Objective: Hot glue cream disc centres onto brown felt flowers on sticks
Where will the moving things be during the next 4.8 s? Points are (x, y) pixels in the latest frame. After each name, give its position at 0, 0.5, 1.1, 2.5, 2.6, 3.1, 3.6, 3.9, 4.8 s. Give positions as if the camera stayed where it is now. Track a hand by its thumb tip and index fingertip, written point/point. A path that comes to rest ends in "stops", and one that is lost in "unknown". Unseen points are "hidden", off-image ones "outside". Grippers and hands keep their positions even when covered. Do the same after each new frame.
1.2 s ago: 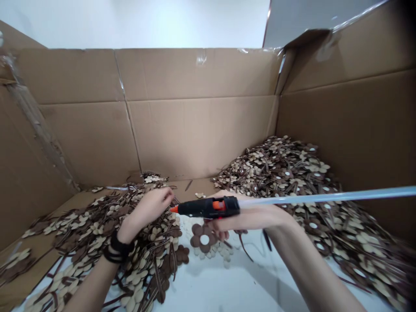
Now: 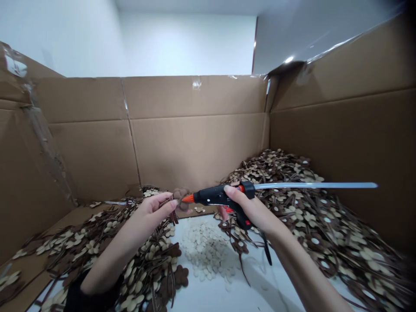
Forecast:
black hot glue gun: (222, 196) (220, 195) (211, 192) (221, 182) (216, 186) (209, 191) (211, 192) (211, 197) (235, 190)
brown felt flower: (181, 198) (178, 196) (188, 200) (197, 191) (194, 196) (191, 204) (189, 204) (192, 221) hidden
cream disc centre: hidden hidden hidden (176, 194) (184, 201) (187, 205) (188, 207) (193, 223) hidden
left hand: (182, 199)/(188, 196) (178, 197)/(183, 193) (185, 201)/(190, 201) (179, 193)/(177, 197) (184, 198)/(181, 203) (187, 202)/(181, 206) (188, 204)/(175, 195) (175, 204)/(180, 202) (181, 197)/(184, 198)
right hand: (222, 184)/(226, 218) (221, 183)/(227, 216) (201, 200)/(204, 214) (206, 190)/(204, 194) (202, 193)/(200, 199) (197, 200)/(194, 204) (196, 200)/(193, 206) (202, 219)/(205, 228) (239, 178)/(226, 200)

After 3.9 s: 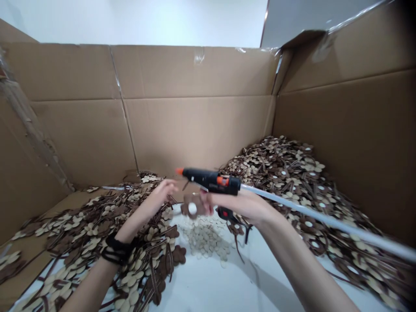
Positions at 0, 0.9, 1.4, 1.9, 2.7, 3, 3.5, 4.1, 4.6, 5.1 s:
black hot glue gun: (212, 181) (240, 173) (232, 182) (239, 169) (224, 170) (225, 171) (217, 173) (213, 177) (217, 174) (216, 180)
brown felt flower: hidden (181, 182) (184, 188) (181, 182) (212, 168) (213, 162) (198, 177) (193, 189) (196, 189) (192, 197)
cream disc centre: hidden hidden hidden hidden hidden hidden (176, 181) (187, 184) (191, 183) (189, 197)
left hand: (173, 189)/(178, 188) (180, 182)/(182, 183) (185, 186)/(188, 190) (180, 179)/(183, 182) (182, 197)/(186, 202) (188, 221)/(189, 223) (175, 182)/(174, 184) (180, 189)/(185, 184) (181, 193)/(191, 188) (159, 173)/(166, 174)
right hand: (203, 203)/(205, 213) (246, 160)/(229, 185) (236, 164)/(232, 197) (223, 169)/(229, 183) (216, 170)/(216, 173) (219, 168)/(220, 170) (205, 176)/(205, 180) (200, 185)/(196, 190) (202, 183)/(200, 190) (203, 200)/(202, 210)

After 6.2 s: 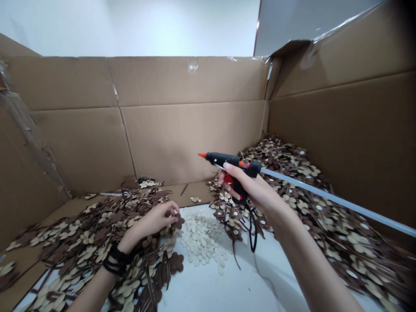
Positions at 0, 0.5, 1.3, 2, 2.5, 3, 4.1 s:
black hot glue gun: (233, 166) (206, 190) (212, 189) (207, 181) (233, 164) (230, 166) (209, 179)
brown felt flower: (176, 220) (172, 193) (172, 193) (185, 195) (208, 168) (206, 170) (194, 196)
cream disc centre: hidden hidden hidden hidden hidden (183, 225) (190, 193)
left hand: (176, 218)/(178, 215) (170, 188)/(172, 188) (169, 186)/(170, 187) (181, 191)/(181, 189) (178, 217)/(179, 221) (183, 225)/(182, 226) (180, 204)/(191, 199)
right hand: (222, 164)/(221, 181) (200, 183)/(208, 208) (208, 180)/(219, 207) (192, 192)/(189, 191) (215, 170)/(217, 172) (213, 173)/(215, 175) (198, 192)/(198, 193)

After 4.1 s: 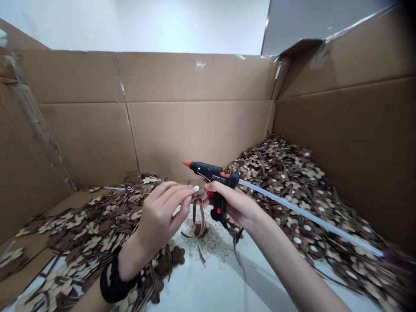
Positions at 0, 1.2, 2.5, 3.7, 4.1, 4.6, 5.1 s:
black hot glue gun: (214, 175) (257, 155) (230, 182) (229, 166) (231, 165) (217, 174) (210, 179)
brown felt flower: hidden hidden (186, 187) (207, 172) (209, 169) (197, 183) (195, 191)
cream disc centre: hidden hidden hidden hidden hidden (182, 186) (189, 192)
left hand: (186, 198)/(197, 193) (173, 213)/(173, 212) (185, 197)/(186, 193) (188, 207)/(190, 212) (184, 229)/(185, 229) (183, 184)/(180, 184) (188, 191)/(187, 192)
right hand: (204, 187)/(203, 188) (253, 146)/(244, 161) (231, 170)/(235, 203) (215, 174)/(215, 174) (217, 171)/(216, 170) (205, 181)/(203, 185) (198, 189)/(196, 194)

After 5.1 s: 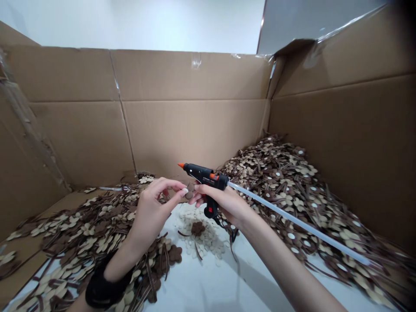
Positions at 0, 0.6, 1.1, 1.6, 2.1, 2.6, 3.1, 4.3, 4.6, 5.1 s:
black hot glue gun: (205, 178) (204, 179) (203, 181) (246, 152) (251, 160) (223, 182) (222, 180) (211, 175) (222, 168) (221, 170)
brown felt flower: (190, 190) (187, 192) (187, 190) (219, 147) hidden hidden hidden hidden hidden hidden
cream disc centre: (185, 191) (185, 192) (183, 192) (220, 148) hidden hidden hidden hidden hidden hidden
brown felt flower: (198, 229) (198, 229) (198, 229) (198, 227) (186, 199) (185, 189) (182, 189) (189, 190) (199, 175) (197, 179)
left hand: (184, 190)/(183, 190) (186, 189)/(179, 176) (183, 187)/(173, 172) (197, 230)/(197, 224) (187, 197)/(187, 193) (181, 186)/(184, 188) (181, 184)/(182, 187) (178, 180)/(184, 189) (175, 211)/(176, 216) (177, 211)/(178, 213)
right hand: (194, 188)/(192, 193) (192, 191)/(192, 198) (192, 191)/(191, 197) (234, 163)/(233, 164) (255, 152)/(234, 173) (224, 172)/(219, 197) (223, 168)/(223, 195) (200, 187)/(201, 190) (207, 176)/(208, 176) (207, 178)/(206, 178)

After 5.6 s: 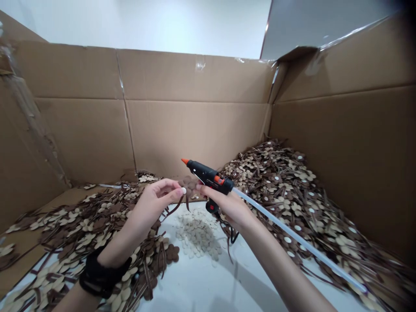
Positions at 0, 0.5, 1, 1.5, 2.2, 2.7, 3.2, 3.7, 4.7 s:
black hot glue gun: (209, 178) (206, 180) (209, 178) (216, 175) (203, 193) (200, 197) (198, 199) (199, 199) (209, 194)
brown felt flower: (190, 185) (187, 189) (187, 189) (162, 190) (176, 197) (177, 203) (177, 202) (177, 201) (194, 221)
cream disc centre: (183, 191) (183, 190) (181, 191) hidden hidden hidden hidden hidden (194, 222)
left hand: (186, 188)/(181, 193) (185, 187)/(172, 187) (182, 188)/(181, 181) (158, 188)/(160, 186) (171, 198)/(181, 184) (174, 206)/(171, 199) (175, 204)/(171, 198) (175, 201)/(171, 197) (165, 187)/(170, 185)
right hand: (196, 185)/(194, 185) (194, 188)/(192, 188) (196, 182)/(192, 185) (200, 179)/(195, 186) (182, 204)/(184, 195) (192, 189)/(190, 201) (193, 187)/(189, 205) (191, 189)/(185, 203) (199, 211)/(201, 206)

